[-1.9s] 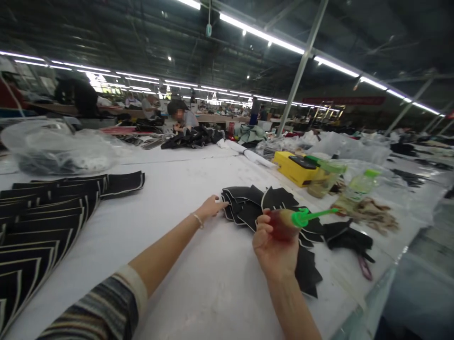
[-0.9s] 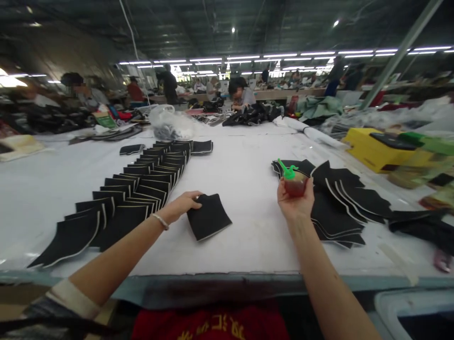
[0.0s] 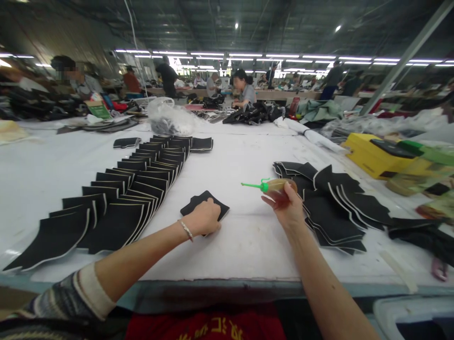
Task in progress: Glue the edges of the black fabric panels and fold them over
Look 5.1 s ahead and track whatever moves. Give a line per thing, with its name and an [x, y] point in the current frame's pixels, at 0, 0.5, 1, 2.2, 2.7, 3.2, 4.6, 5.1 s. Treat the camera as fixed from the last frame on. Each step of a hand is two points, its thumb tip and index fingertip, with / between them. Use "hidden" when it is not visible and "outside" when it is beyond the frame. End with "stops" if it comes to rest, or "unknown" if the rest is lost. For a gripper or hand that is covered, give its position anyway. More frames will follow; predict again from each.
glue bottle with green nozzle: [279, 190] [259, 201] [246, 203] [247, 212] [244, 215] [241, 224] [317, 180] hidden
black fabric panel: [206, 207] [204, 208] [204, 208] [205, 211] [204, 209] [204, 210] [207, 216] [208, 149]
left hand: [217, 224]/[216, 219] [217, 211]/[221, 213] [217, 213]/[220, 215] [216, 214]/[223, 208] [215, 215]/[223, 209] [215, 216]/[221, 211] [198, 208]/[196, 202] [201, 147]/[203, 150]
right hand: [284, 185]/[280, 183] [253, 203]/[263, 187] [236, 210]/[245, 191] [241, 212]/[249, 198] [237, 220]/[246, 205] [237, 225]/[245, 207] [333, 175]/[305, 168] unknown

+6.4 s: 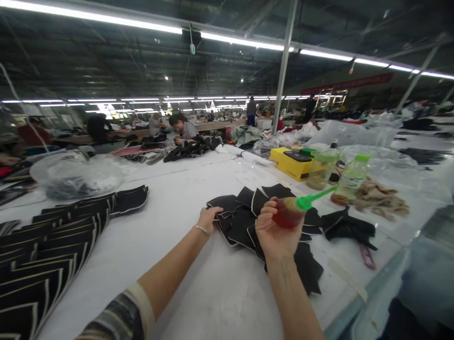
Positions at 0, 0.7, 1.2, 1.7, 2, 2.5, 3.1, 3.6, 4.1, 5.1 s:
glue bottle with green nozzle: [289, 212] [267, 212] [236, 222] [203, 270] [199, 282] [171, 300] [158, 303] [162, 295] [161, 327] outside
black fabric panel: [224, 205] [197, 235] outside outside outside outside outside outside outside outside
left hand: [223, 208]/[220, 208] [178, 248]/[188, 228] outside/[92, 315] outside outside/[136, 328] [131, 333]/[148, 317] [129, 337]/[148, 317] outside/[149, 311] outside/[144, 325] outside/[145, 323]
right hand: [303, 209]/[277, 198] [281, 207]/[256, 202] [249, 209]/[233, 208] [203, 267]/[204, 251] [195, 279]/[202, 260] [157, 315]/[175, 268] [143, 322]/[156, 278] [146, 318]/[163, 275] outside/[165, 288] outside/[168, 305]

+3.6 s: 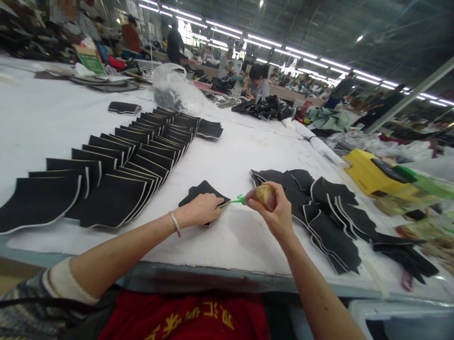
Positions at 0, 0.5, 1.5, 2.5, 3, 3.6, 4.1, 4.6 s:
glue bottle with green nozzle: [260, 197] [254, 212] [251, 221] [259, 209] [269, 214] [322, 200] [349, 210] [345, 207]
black fabric panel: [204, 200] [205, 202] [205, 203] [206, 202] [208, 202] [221, 150] [209, 136] [209, 136]
left hand: [218, 208]/[225, 203] [217, 208]/[222, 208] [217, 210]/[223, 207] [216, 208]/[223, 206] [214, 202]/[220, 198] [211, 145]/[211, 148] [224, 142]/[222, 143] [273, 188]/[267, 177]
right hand: [250, 202]/[261, 187] [248, 212]/[257, 195] [247, 226]/[255, 205] [254, 213]/[263, 196] [275, 206]/[270, 203] [338, 198]/[312, 186] [350, 209]/[334, 190] [367, 211]/[338, 192]

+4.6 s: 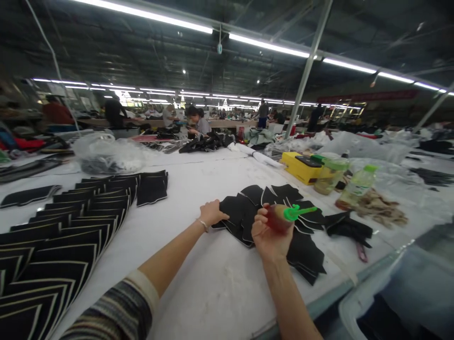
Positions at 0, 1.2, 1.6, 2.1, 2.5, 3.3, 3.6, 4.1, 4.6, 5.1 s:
glue bottle with green nozzle: [279, 217] [256, 223] [248, 224] [231, 239] [211, 253] [204, 250] [207, 248] [203, 262] [201, 278] [201, 288]
black fabric panel: [233, 211] [172, 289] [157, 288] [146, 284] [144, 285] [145, 285] [144, 286] [145, 287] [145, 289] [146, 291]
left hand: [229, 218]/[222, 209] [188, 293]/[191, 264] [175, 299]/[176, 274] [168, 294]/[168, 290] [166, 282]/[174, 277] [167, 285]/[176, 268] [166, 288]/[176, 267] stops
right hand: [292, 214]/[269, 205] [269, 212]/[246, 215] [258, 213]/[239, 216] [230, 234]/[230, 224] [202, 264]/[212, 235] [192, 261]/[203, 236] [195, 258]/[206, 235] [192, 271]/[203, 244] [193, 285]/[202, 256] [194, 298]/[202, 263]

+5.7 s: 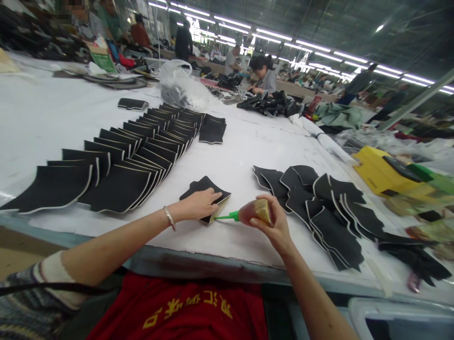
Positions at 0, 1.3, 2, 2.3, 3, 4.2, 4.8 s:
glue bottle with green nozzle: [255, 213] [290, 202] [347, 209] [357, 207] [353, 212] [294, 198] [269, 197]
black fabric panel: [206, 197] [209, 202] [213, 131] stops
black fabric panel: hidden hidden hidden hidden [265, 177] [215, 191] [214, 192]
left hand: [216, 204]/[222, 195] [205, 190]/[204, 183] [213, 134]/[211, 137] [219, 138]/[219, 144] [256, 171]/[258, 163] [227, 201]/[224, 203] [228, 200]/[231, 197]
right hand: [251, 215]/[260, 197] [300, 193]/[284, 187] [348, 206]/[336, 190] [358, 205]/[343, 190] [372, 217]/[346, 194] [300, 194]/[297, 189] [257, 199]/[272, 183]

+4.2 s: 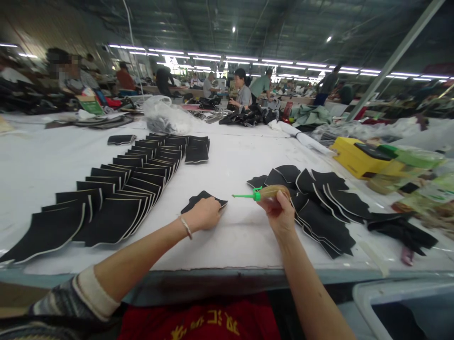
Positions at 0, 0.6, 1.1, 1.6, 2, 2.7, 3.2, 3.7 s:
glue bottle with green nozzle: [273, 197] [250, 200] [250, 202] [249, 204] [248, 207] [250, 208] [252, 205] [293, 200]
left hand: [216, 212]/[215, 215] [216, 211]/[221, 208] [217, 213]/[220, 207] [216, 218]/[217, 219] [213, 218]/[217, 218] [213, 220]/[215, 222] [214, 216]/[219, 210] [198, 204]/[191, 204]
right hand: [276, 192]/[275, 188] [240, 205]/[250, 188] [241, 204]/[250, 191] [243, 205]/[251, 193] [242, 211]/[250, 198] [244, 212]/[251, 197] [251, 202]/[253, 196] [303, 193]/[282, 188]

